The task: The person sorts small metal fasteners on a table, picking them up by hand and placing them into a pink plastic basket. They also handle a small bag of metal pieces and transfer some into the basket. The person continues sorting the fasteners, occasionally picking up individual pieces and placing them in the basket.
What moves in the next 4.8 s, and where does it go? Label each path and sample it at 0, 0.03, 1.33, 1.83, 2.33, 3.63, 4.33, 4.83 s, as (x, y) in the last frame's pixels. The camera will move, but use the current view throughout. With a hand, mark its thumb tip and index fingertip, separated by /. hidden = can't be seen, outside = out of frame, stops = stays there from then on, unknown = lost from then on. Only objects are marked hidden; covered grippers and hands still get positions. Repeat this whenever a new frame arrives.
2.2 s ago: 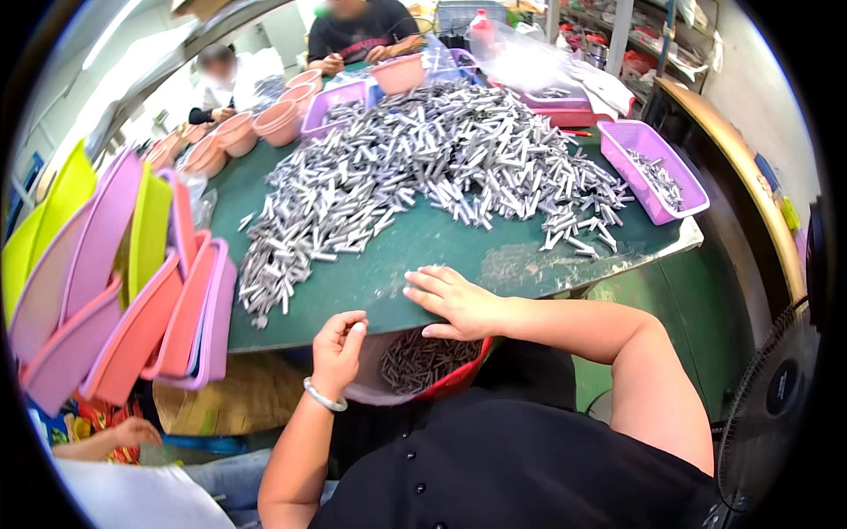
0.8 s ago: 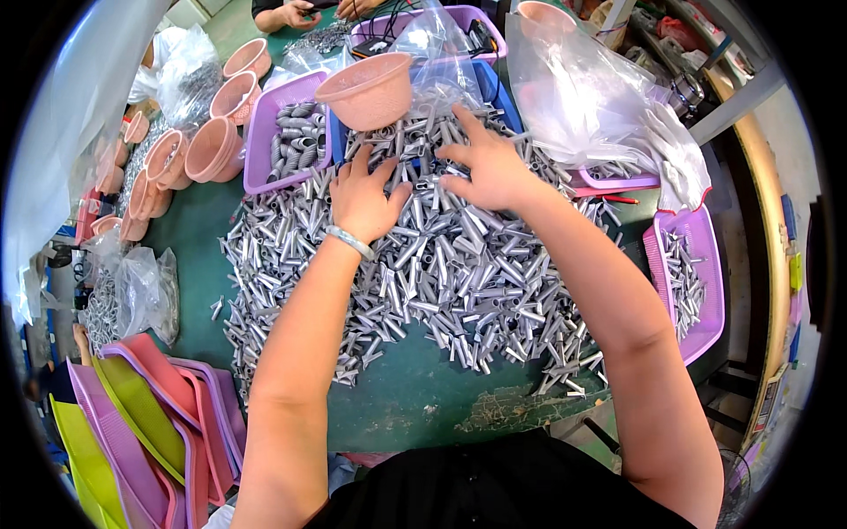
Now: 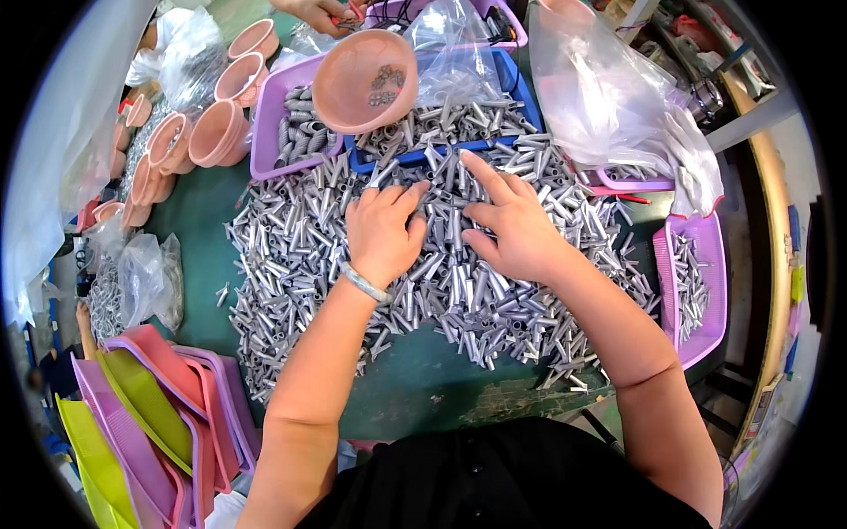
round pink plastic basket: (365, 82) (365, 82) (219, 168) (215, 194) stops
large clear plastic bag: (602, 93) (602, 93) (602, 93) (602, 93) (602, 93) (602, 93) (626, 91) (613, 95)
handful of flower-shaped metal pieces: (385, 86) (385, 86) (234, 181) hidden hidden hidden hidden hidden
left hand: (417, 216)/(425, 187) (417, 218)/(425, 188) (221, 203)/(230, 202) (217, 215)/(228, 211) (274, 172)/(259, 162) (379, 177)/(378, 168) (469, 169)/(464, 153) (483, 157)/(478, 140)
right hand: (475, 238)/(473, 213) (476, 240)/(474, 215) (427, 157)/(419, 108) (439, 157)/(427, 136) (459, 213)/(445, 204) (523, 204)/(513, 190) (674, 102)/(676, 106) (653, 111)/(658, 113)

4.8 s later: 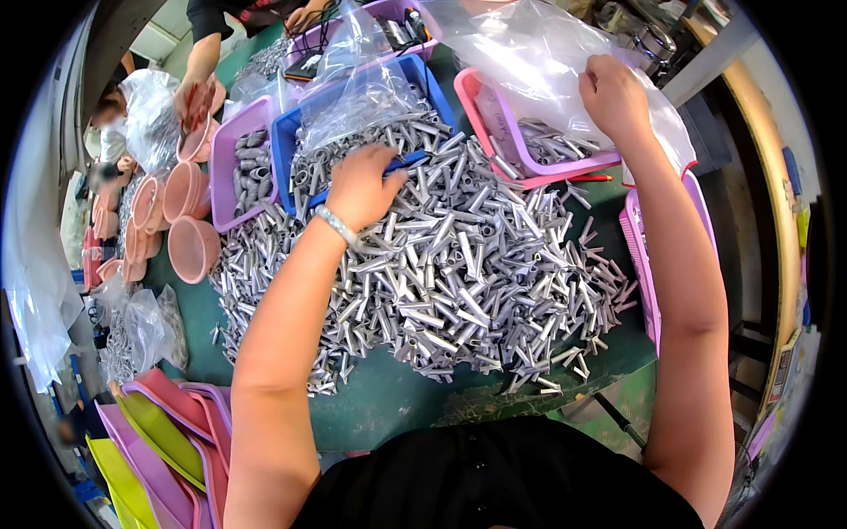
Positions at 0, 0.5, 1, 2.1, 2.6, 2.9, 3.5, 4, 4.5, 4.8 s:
round pink plastic basket: (193, 250) (193, 250) (193, 250) (165, 305) (175, 431) (173, 462) (173, 488) (174, 490) (174, 487) (177, 481)
large clear plastic bag: (536, 69) (515, 71) stops
handful of flower-shaped metal pieces: hidden hidden (186, 271) (169, 309) (180, 437) (176, 467) (176, 491) (177, 494) (177, 491) (180, 485)
left hand: (401, 174)/(397, 157) (408, 191)/(406, 192) (297, 180)/(301, 177) (189, 335)/(189, 328) (203, 454)/(202, 444) (204, 483)/(200, 472) (206, 506)/(201, 496) (208, 508)/(202, 498) (207, 506)/(201, 496) (208, 501)/(203, 490)
right hand: (584, 74)/(592, 74) (420, 156)/(389, 148) (431, 132)/(416, 109) (433, 133)/(414, 107) (298, 293)/(260, 280) (282, 336)/(248, 326) (273, 364)/(245, 356) (290, 386)/(263, 379) (308, 412)/(279, 407) (358, 434)/(339, 430)

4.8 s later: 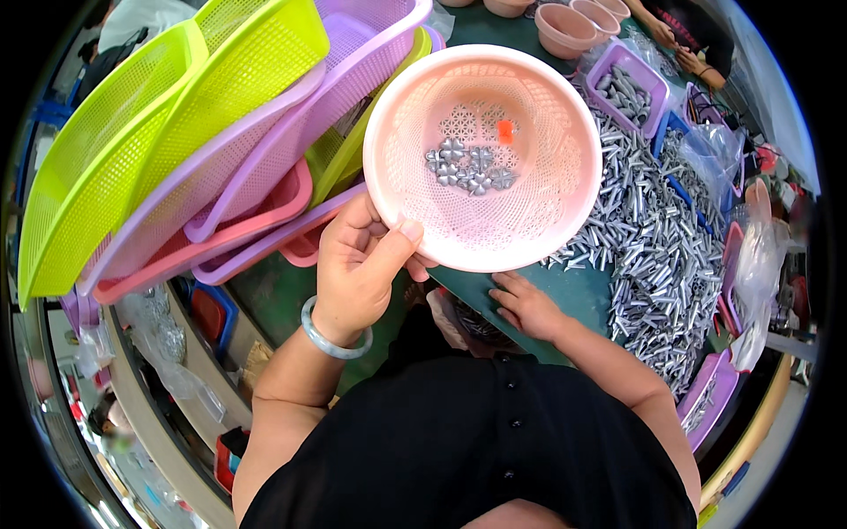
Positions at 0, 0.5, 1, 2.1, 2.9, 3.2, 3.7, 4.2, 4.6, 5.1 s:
round pink plastic basket: (482, 157) (443, 252) (349, 423) (224, 411) (245, 357) (243, 378) (258, 363) (274, 338) (276, 330) (276, 322)
small clear bag of metal pieces: hidden hidden hidden outside outside outside outside (160, 492) (145, 478) (138, 455)
handful of flower-shaped metal pieces: (468, 167) (428, 260) (346, 414) (236, 420) (255, 369) (250, 384) (263, 370) (278, 347) (279, 339) (277, 332)
left hand: (412, 225)/(415, 205) (373, 301)/(373, 277) (311, 402)/(307, 376) (231, 428)/(241, 425) outside outside outside (162, 498)/(164, 495) (150, 483)/(152, 480) (146, 468)/(148, 465)
right hand: (504, 311)/(496, 293) (501, 297)/(497, 273) (506, 285)/(504, 262) (237, 362)/(234, 352) (250, 337)/(251, 329) (259, 354)/(251, 342) (281, 342)/(271, 328) (297, 324)/(290, 310) (296, 316)/(290, 303) (291, 312)/(289, 302)

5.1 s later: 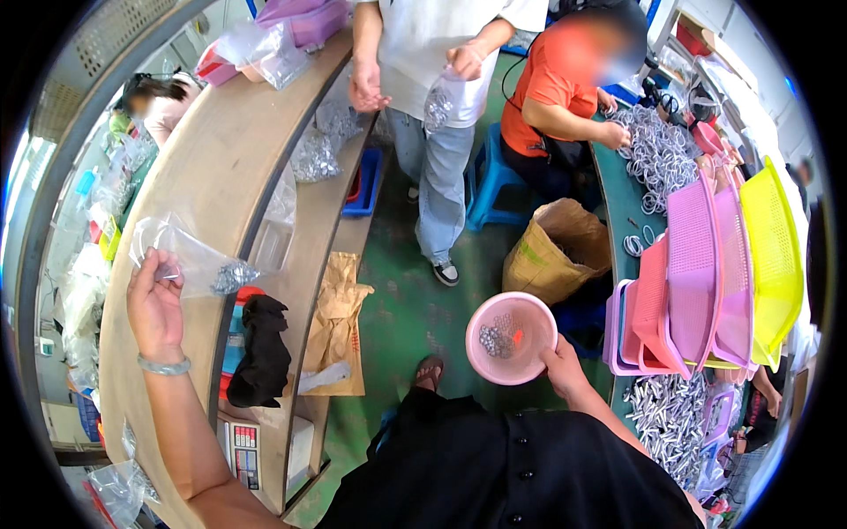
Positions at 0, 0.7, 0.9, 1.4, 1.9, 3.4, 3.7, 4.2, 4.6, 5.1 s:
round pink plastic basket: (511, 337) (515, 344) (513, 346) (550, 356) (617, 402) (624, 453) (623, 453) (619, 454) (620, 461) (589, 408)
small clear bag of metal pieces: (196, 261) (237, 255) (260, 212) (565, 191) stops
handful of flower-shaped metal pieces: (495, 340) (499, 347) (496, 345) (518, 346) (567, 365) (580, 409) (578, 408) (575, 409) (573, 411) hidden
left hand: (149, 253)/(158, 253) (160, 234)/(167, 226) (177, 216)/(190, 204) (336, 238)/(343, 199) (545, 391)/(549, 344) (563, 444)/(564, 370) (561, 444)/(563, 369) (557, 442)/(561, 369) (555, 438)/(560, 370) (538, 370)/(539, 362)
right hand: (540, 352)/(535, 338) (544, 356)/(541, 341) (545, 355)/(539, 341) (567, 362)/(562, 342) (614, 387)/(613, 358) (621, 440)/(630, 400) (620, 439)/(628, 400) (618, 440)/(625, 402) (630, 430)/(649, 396) (519, 391)/(514, 372)

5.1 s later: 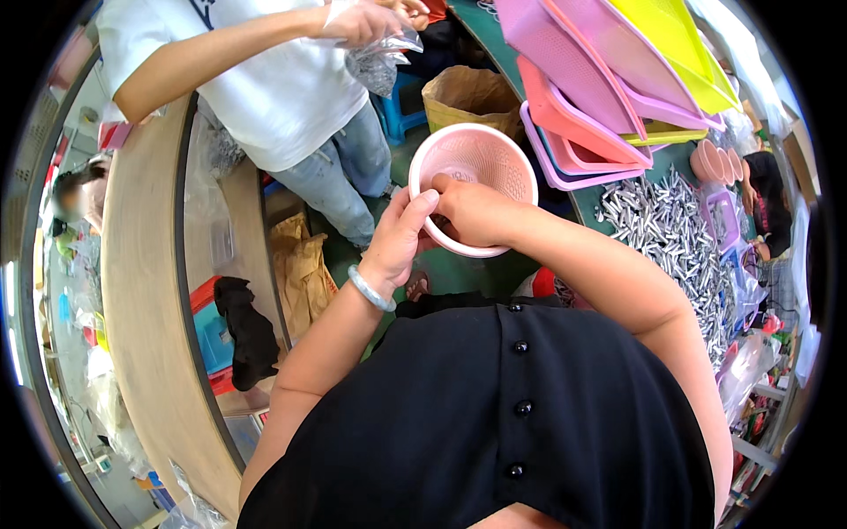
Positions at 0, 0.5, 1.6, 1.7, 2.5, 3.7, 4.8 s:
round pink plastic basket: (474, 185) (393, 209) (524, 227) (538, 231) (683, 292) (681, 304) hidden
handful of flower-shaped metal pieces: hidden hidden (473, 247) (487, 249) (667, 283) (572, 199) (442, 216)
left hand: (427, 191)/(439, 190) (367, 213)/(376, 213) (470, 191)/(473, 214) (488, 192)/(488, 215) (663, 247)/(643, 264) (546, 155)/(578, 149) (431, 173)/(476, 163)
right hand: (440, 230)/(426, 215) (406, 250)/(407, 248) (457, 224)/(446, 230) (475, 223)/(462, 228) (679, 269)/(672, 262) (624, 167)/(582, 150) (490, 149)/(470, 153)

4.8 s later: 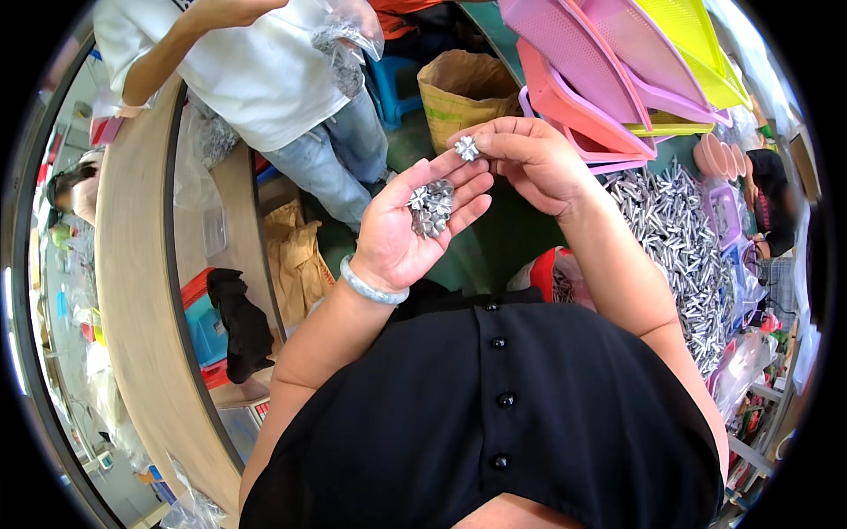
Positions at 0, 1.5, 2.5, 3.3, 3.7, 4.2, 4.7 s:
handful of flower-shaped metal pieces: (430, 208) (408, 204) (403, 213) (415, 219) (410, 206) (411, 219) (406, 228)
left hand: (418, 162)/(468, 151) (372, 153)/(436, 141) (370, 157)/(433, 153) (414, 170)/(450, 162) (379, 151)/(443, 147) (381, 157)/(442, 158) (389, 169)/(442, 161)
right hand: (483, 136)/(461, 140) (459, 165)/(441, 147) (428, 209)/(417, 189) (440, 160)/(447, 186) (462, 138)/(453, 150) (430, 194)/(415, 181) (456, 177)/(441, 160)

